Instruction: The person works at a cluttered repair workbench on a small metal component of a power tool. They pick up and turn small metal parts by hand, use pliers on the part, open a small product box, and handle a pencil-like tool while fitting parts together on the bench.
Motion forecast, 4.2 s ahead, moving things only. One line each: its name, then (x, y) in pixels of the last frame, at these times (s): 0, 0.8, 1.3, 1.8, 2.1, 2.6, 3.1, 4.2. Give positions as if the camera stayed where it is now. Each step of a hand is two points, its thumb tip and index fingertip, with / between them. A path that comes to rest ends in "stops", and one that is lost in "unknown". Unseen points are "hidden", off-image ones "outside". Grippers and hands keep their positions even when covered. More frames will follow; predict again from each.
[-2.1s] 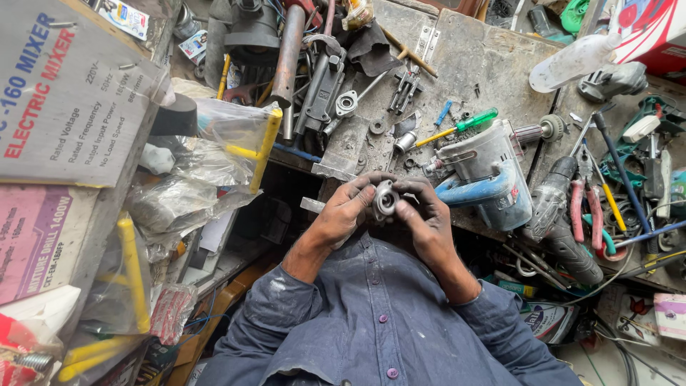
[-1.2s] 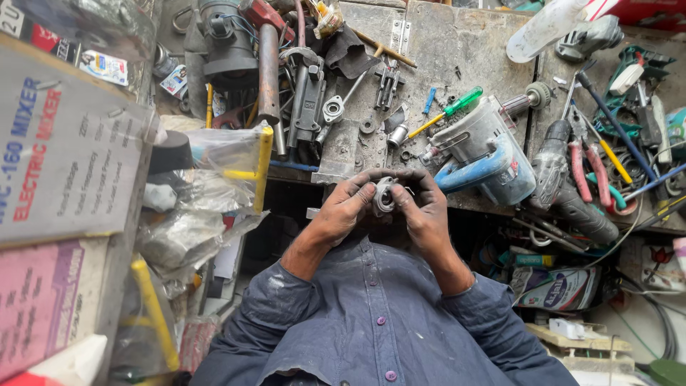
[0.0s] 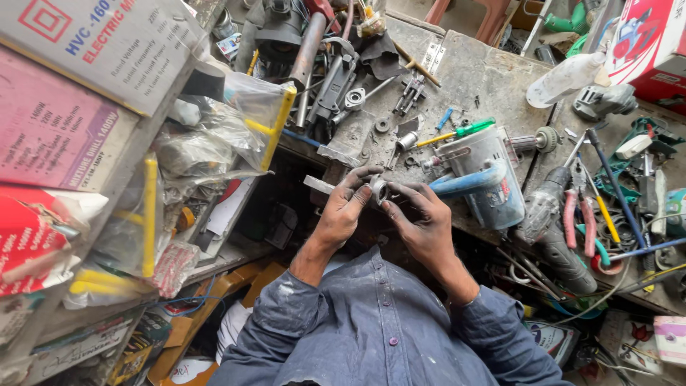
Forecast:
small metal bearing housing: (379, 191) (365, 186) (366, 185) (364, 191) (361, 186) (364, 193) (364, 191) (375, 200)
left hand: (372, 187)/(381, 170) (354, 173)/(373, 171) (360, 185)/(370, 170) (353, 178)/(371, 175) (355, 183)/(367, 169) (359, 186)/(374, 179) (356, 187)/(370, 176) (365, 192)/(380, 185)
right hand: (387, 203)/(391, 182) (378, 189)/(381, 181) (372, 198)/(376, 181) (376, 196)/(376, 188) (367, 200)/(370, 183) (372, 205)/(372, 193) (372, 205)/(374, 191) (383, 210)/(384, 200)

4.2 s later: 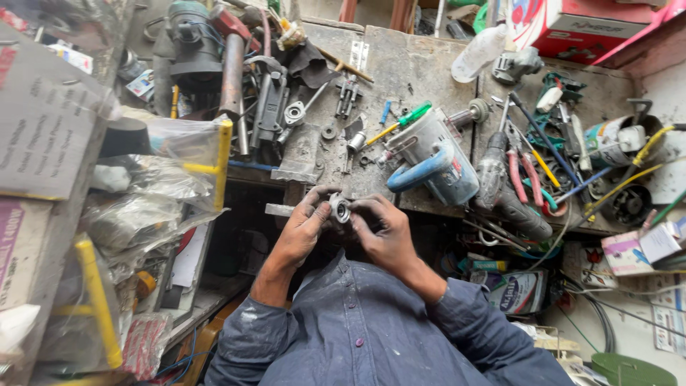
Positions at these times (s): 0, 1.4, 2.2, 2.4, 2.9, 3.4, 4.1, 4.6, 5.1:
small metal bearing housing: (341, 209) (365, 207) (356, 202) (356, 203) (357, 210) (350, 207) (356, 209) (317, 204) (286, 190)
left hand: (330, 204)/(342, 192) (354, 200)/(367, 189) (350, 205)/(359, 188) (350, 205)/(361, 190) (345, 199)/(360, 192) (345, 205)/(355, 189) (350, 207)/(362, 196) (315, 196)/(316, 184) (284, 184)/(274, 179)
right hand: (352, 218)/(350, 208) (376, 216)/(376, 201) (364, 216)/(364, 202) (366, 219)/(366, 205) (375, 214)/(370, 203) (360, 219)/(361, 203) (364, 223)/(366, 207) (544, 158)/(549, 153) (543, 163)/(550, 162)

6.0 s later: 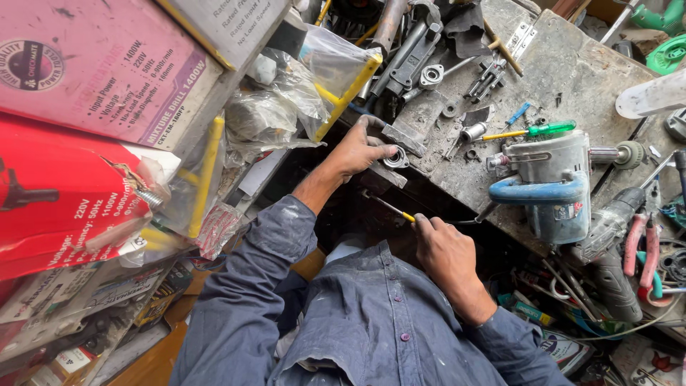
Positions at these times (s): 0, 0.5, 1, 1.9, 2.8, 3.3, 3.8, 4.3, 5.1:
small metal bearing housing: (394, 157) (397, 161) (395, 166) (390, 161) (394, 164) (391, 162) (388, 162) (385, 163) (375, 158)
yellow-handled screwdriver: (399, 212) (380, 199) (381, 204) (382, 209) (347, 184) (334, 175) (357, 189) (395, 191) (444, 194)
left hand: (394, 149)/(384, 127) (396, 155)/(390, 129) (395, 160)/(390, 135) (390, 159)/(387, 130) (393, 161)/(389, 133) (394, 160)/(387, 129) (389, 158)/(385, 130) (384, 160)/(384, 131) (372, 153)/(369, 128)
right hand: (415, 228)/(418, 216) (394, 220)/(396, 218) (328, 175)/(324, 168) (383, 223)/(378, 216) (299, 166)/(297, 164) (332, 167)/(330, 173) (353, 182)/(363, 189) (355, 190)/(364, 194) (420, 206)/(427, 219)

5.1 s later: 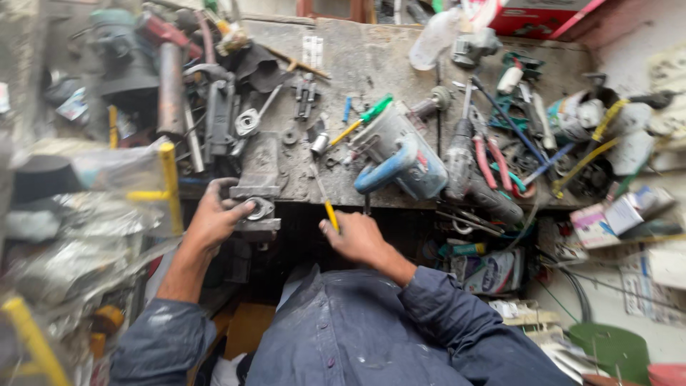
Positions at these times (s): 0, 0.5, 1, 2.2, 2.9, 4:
yellow-handled screwdriver: (328, 207) (320, 174) (333, 200) (333, 200) (333, 200) hidden
teal-handled pliers: (510, 177) (510, 177) (510, 177) (317, 212) (257, 192) (254, 204)
left hand: (253, 205)/(239, 183) (252, 202)/(239, 182) (240, 204)/(229, 184) (311, 275)/(298, 200) (197, 162)/(230, 193) (203, 165)/(234, 193)
right hand: (322, 225)/(336, 230) (322, 195)/(329, 179) (512, 176)/(513, 160) (361, 193)/(357, 182) (283, 137)/(282, 166) (289, 150)/(284, 179)

